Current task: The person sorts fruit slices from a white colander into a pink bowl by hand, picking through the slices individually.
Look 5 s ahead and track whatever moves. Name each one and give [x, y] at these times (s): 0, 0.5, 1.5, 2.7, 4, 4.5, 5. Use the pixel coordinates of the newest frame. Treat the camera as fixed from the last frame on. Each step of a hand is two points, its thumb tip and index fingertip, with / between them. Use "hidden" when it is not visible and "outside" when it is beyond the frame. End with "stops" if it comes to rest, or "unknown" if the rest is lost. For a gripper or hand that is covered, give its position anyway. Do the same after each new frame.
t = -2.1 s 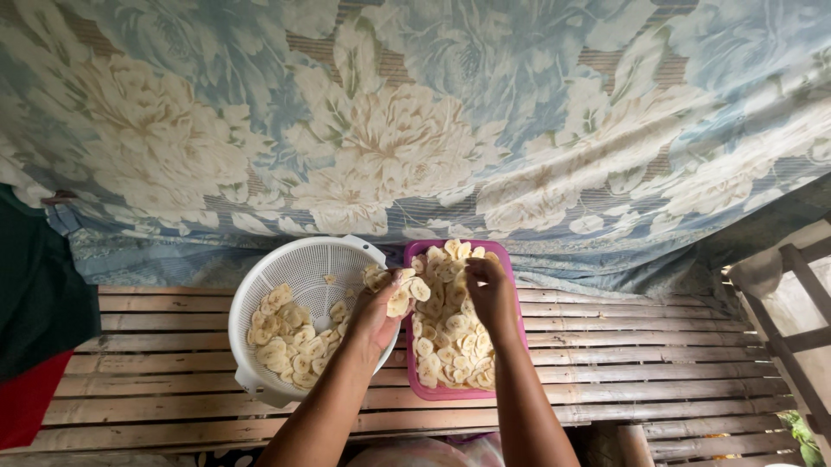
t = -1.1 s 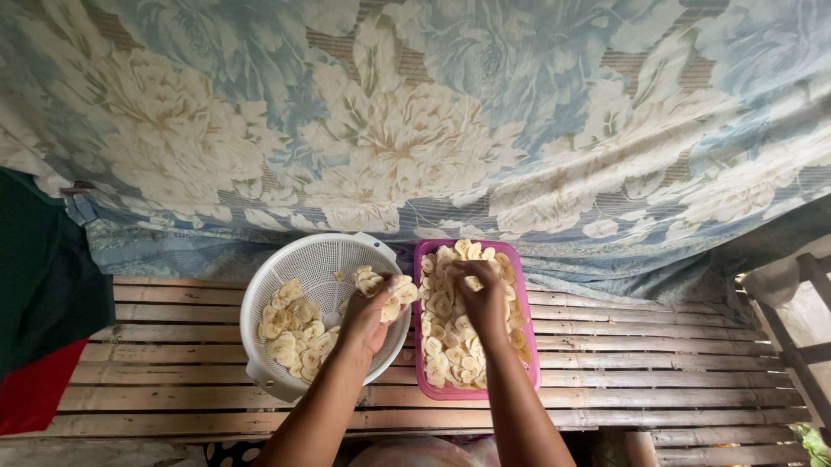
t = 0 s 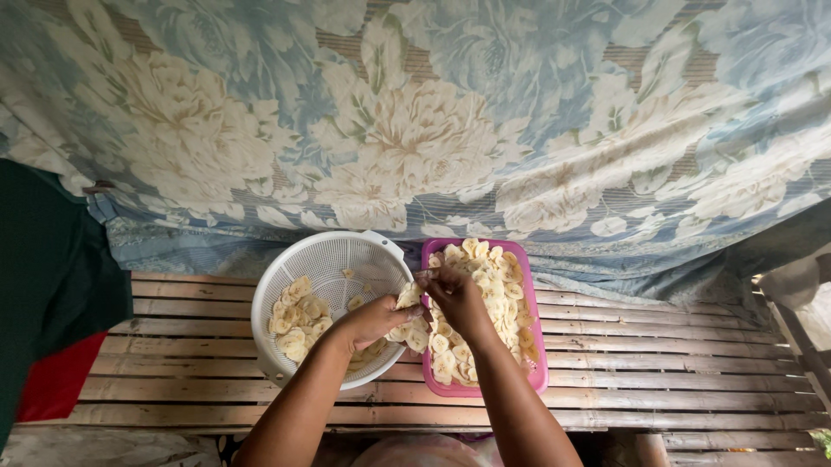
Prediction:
handful of banana slices: [412, 318] [418, 319] [407, 288] [413, 286] [406, 283] [405, 289] [412, 285]
left hand: [422, 310]/[429, 309] [429, 316]/[438, 314] [414, 296]/[425, 272] [390, 268]/[420, 257] [400, 298]/[408, 257] [400, 305]/[409, 262] [399, 286]/[413, 261]
right hand: [422, 281]/[419, 281] [433, 282]/[429, 283] [451, 289]/[446, 282] [423, 301]/[428, 290] [448, 304]/[447, 292] [447, 303]/[445, 292] [408, 320]/[410, 306]

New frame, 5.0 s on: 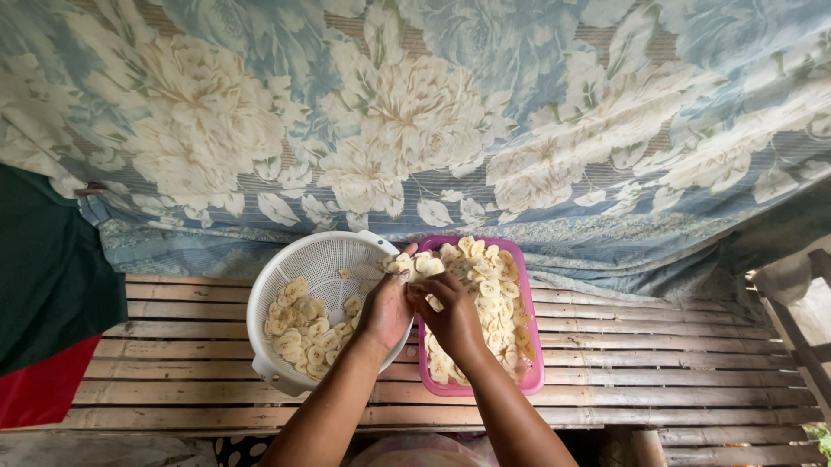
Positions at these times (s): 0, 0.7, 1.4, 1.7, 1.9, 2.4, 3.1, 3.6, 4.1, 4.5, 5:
handful of banana slices: [414, 269] [409, 270] [415, 276] [416, 278] [413, 278] [416, 278] [421, 278] [419, 279] [423, 277] [429, 285] [429, 288]
left hand: [402, 270]/[415, 247] [405, 285]/[408, 243] [408, 297]/[419, 252] [423, 294]/[431, 257] [420, 295]/[429, 259] [410, 301]/[424, 254] [411, 298]/[428, 257] [405, 273]/[433, 257] [402, 268]/[434, 255] [411, 276]/[438, 271] [411, 273]/[440, 268]
right hand: [412, 300]/[414, 287] [462, 285]/[460, 276] [485, 280]/[485, 271] [440, 287]/[443, 266] [435, 281]/[436, 265] [454, 284]/[457, 276] [430, 312]/[419, 296] [427, 292]/[430, 274] [429, 299]/[433, 291] [450, 293]/[450, 274] [476, 295]/[477, 284]

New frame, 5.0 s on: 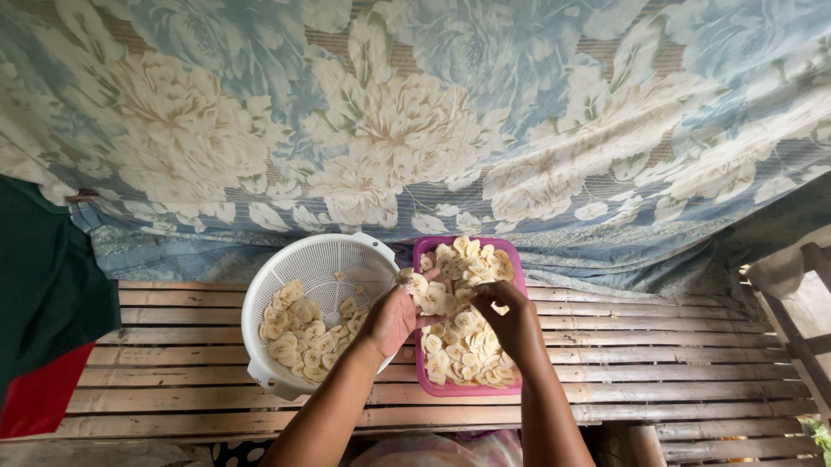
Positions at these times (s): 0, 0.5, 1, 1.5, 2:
handful of banana slices: [427, 293] [439, 297] [445, 299] [447, 300] [450, 306]
left hand: [409, 279]/[439, 272] [433, 296]/[449, 294] [430, 288]/[448, 280] [433, 287]/[437, 284] [446, 301]/[453, 298]
right hand: [475, 300]/[477, 289] [443, 297]/[446, 282] [464, 298]/[467, 290] [474, 299]/[474, 295] [459, 296]/[462, 290]

